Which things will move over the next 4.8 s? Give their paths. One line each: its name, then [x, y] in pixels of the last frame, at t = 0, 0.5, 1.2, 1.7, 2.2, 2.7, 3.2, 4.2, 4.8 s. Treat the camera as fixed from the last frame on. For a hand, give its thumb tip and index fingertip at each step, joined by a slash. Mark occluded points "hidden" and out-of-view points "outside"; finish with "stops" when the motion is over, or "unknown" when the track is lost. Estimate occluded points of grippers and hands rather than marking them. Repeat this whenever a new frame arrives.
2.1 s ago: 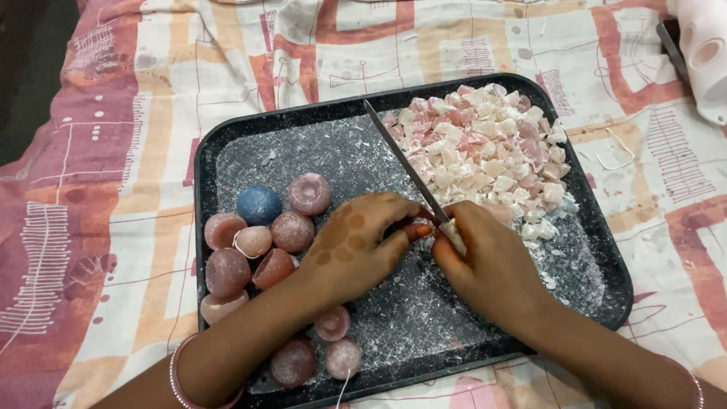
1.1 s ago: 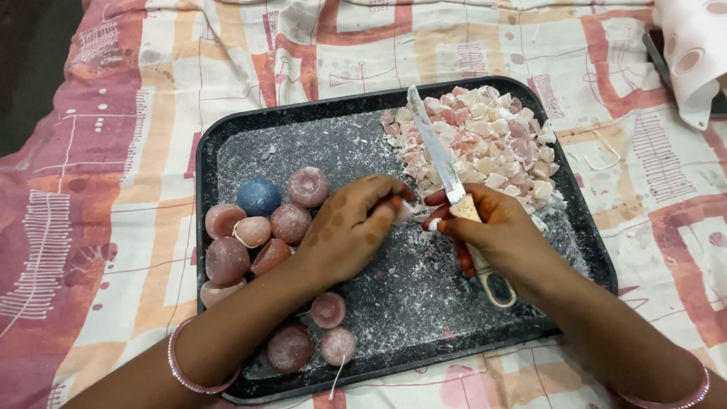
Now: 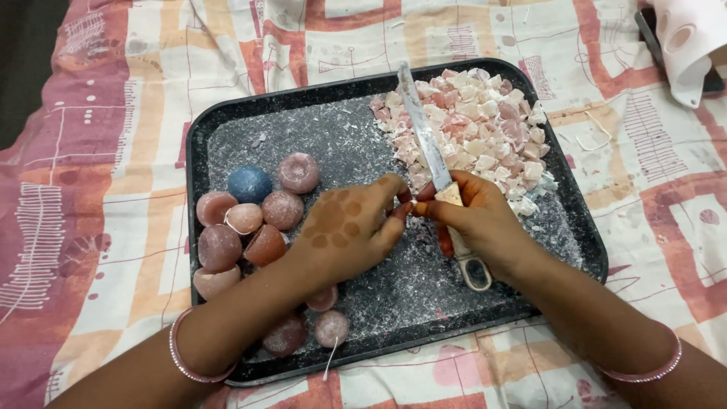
knife with cream handle: [440, 175] [461, 168] [435, 179] [564, 77] [426, 169] [464, 129] [625, 74] [382, 165] [386, 171]
small pink wax chunk: hidden hidden hidden hidden [357, 209] [349, 195] [341, 181] [380, 187] [371, 193]
white candle wick: [412, 204] [403, 186] [414, 203] [413, 196] [412, 190] hidden hidden hidden hidden
left hand: [405, 210]/[401, 194] [386, 197]/[381, 189] [401, 209]/[396, 195] [390, 200]/[386, 185] [394, 206]/[390, 195] [386, 183]/[375, 181] [365, 180]/[351, 162] [385, 200]/[362, 194] [377, 197]/[364, 184]
right hand: [425, 205]/[422, 199] [438, 200]/[439, 192] [415, 221]/[419, 203] [526, 106]/[525, 107] [425, 206]/[431, 197] [456, 170]/[455, 168] [588, 83]/[603, 80] [409, 194]/[410, 161] [419, 194]/[432, 147]

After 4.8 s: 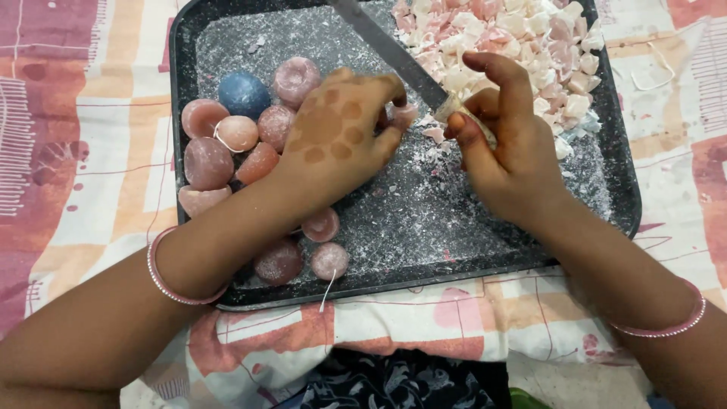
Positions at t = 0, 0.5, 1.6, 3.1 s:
knife with cream handle: [423, 85] [418, 115] [419, 121] [430, 129]
left hand: [408, 119]/[394, 103] [403, 119]/[392, 110] [404, 120]/[399, 120] outside
right hand: [459, 116]/[483, 54] [441, 151]/[443, 110] [461, 203]/[438, 119] [460, 186]/[459, 155]

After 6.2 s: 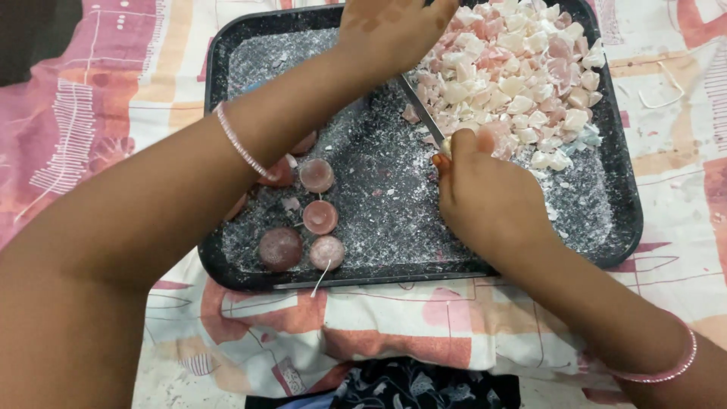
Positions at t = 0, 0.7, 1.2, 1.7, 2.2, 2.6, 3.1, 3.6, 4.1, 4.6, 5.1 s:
knife with cream handle: [429, 123] [622, 7] [472, 111] [491, 137] [452, 105] [434, 118] [415, 132] [419, 120] [416, 130] [422, 121] [425, 115]
pink wax candle half: [495, 139] [510, 161] [386, 76] [373, 76] [386, 114] [387, 133] [390, 131] [397, 125] [394, 133] [401, 124] [402, 118]
right hand: [442, 160]/[464, 160] [605, 36]/[598, 60] [502, 125]/[517, 134] [511, 166]/[525, 157] [467, 137]/[472, 157] [445, 155]/[450, 160] [430, 170]/[443, 152] [439, 162]/[454, 144] [434, 163]/[451, 149] [439, 159]/[457, 146] [440, 153]/[459, 139]

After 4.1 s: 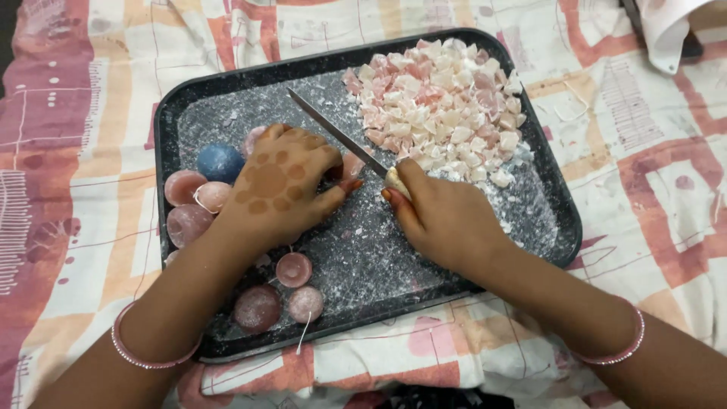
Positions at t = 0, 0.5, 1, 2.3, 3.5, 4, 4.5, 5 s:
knife with cream handle: [370, 161] [375, 152] [376, 146] [375, 154] [379, 153] [375, 155] [378, 155] [370, 157]
left hand: [352, 181]/[337, 165] [355, 180]/[342, 158] [357, 172]/[347, 154] [358, 160]/[340, 148] [375, 39]/[328, 38] [385, 45]/[326, 34] [383, 39]/[331, 40] [389, 41]/[335, 39]

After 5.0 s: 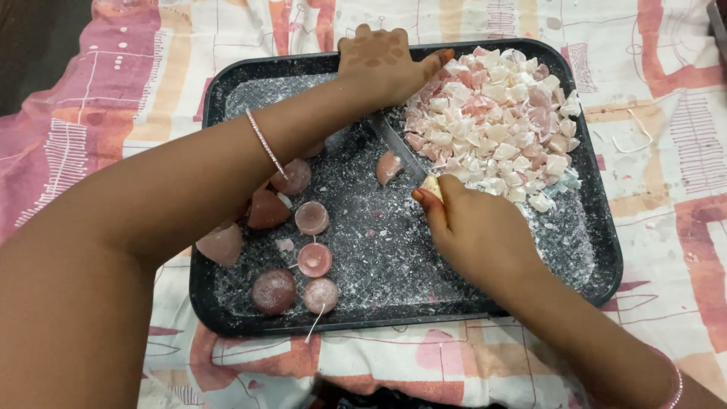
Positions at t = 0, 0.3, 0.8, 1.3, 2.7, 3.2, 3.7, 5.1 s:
knife with cream handle: [413, 166] [411, 168] [412, 170] [412, 167] [395, 178] [396, 171] [394, 161] [451, 129]
left hand: [449, 56]/[395, 47] [445, 47]/[394, 58] [450, 77]/[386, 57] [455, 72]/[385, 57] [442, 105]/[394, 38] [442, 91]/[398, 52] [444, 90]/[401, 37] [387, 172]/[378, 138]
right hand: [425, 197]/[446, 199] [419, 198]/[445, 199] [421, 199]/[443, 201] [421, 198]/[443, 198] [406, 209]/[432, 216] [404, 202]/[432, 212] [401, 191]/[427, 196] [452, 158]/[451, 187]

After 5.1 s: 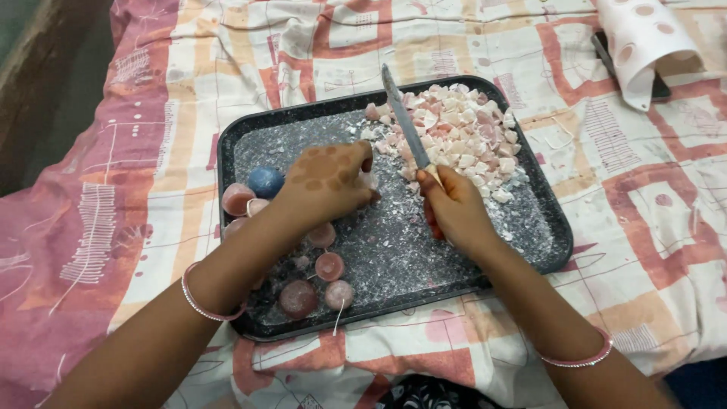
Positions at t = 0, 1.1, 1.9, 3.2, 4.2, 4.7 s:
knife with cream handle: [418, 152] [384, 197] [383, 201] [378, 202] [372, 202] hidden
pale pink wax fragment: [368, 181] [362, 193] [359, 194] [359, 194] [359, 194] hidden
left hand: [374, 190]/[363, 164] [363, 199]/[351, 190] [390, 140]/[361, 115] [404, 131]/[354, 84] [404, 120]/[351, 78] [411, 130]/[375, 89]
right hand: [422, 173]/[424, 196] [397, 223]/[412, 227] [395, 227]/[411, 225] [389, 225]/[406, 227] [383, 224]/[401, 228] [392, 216]/[408, 216]

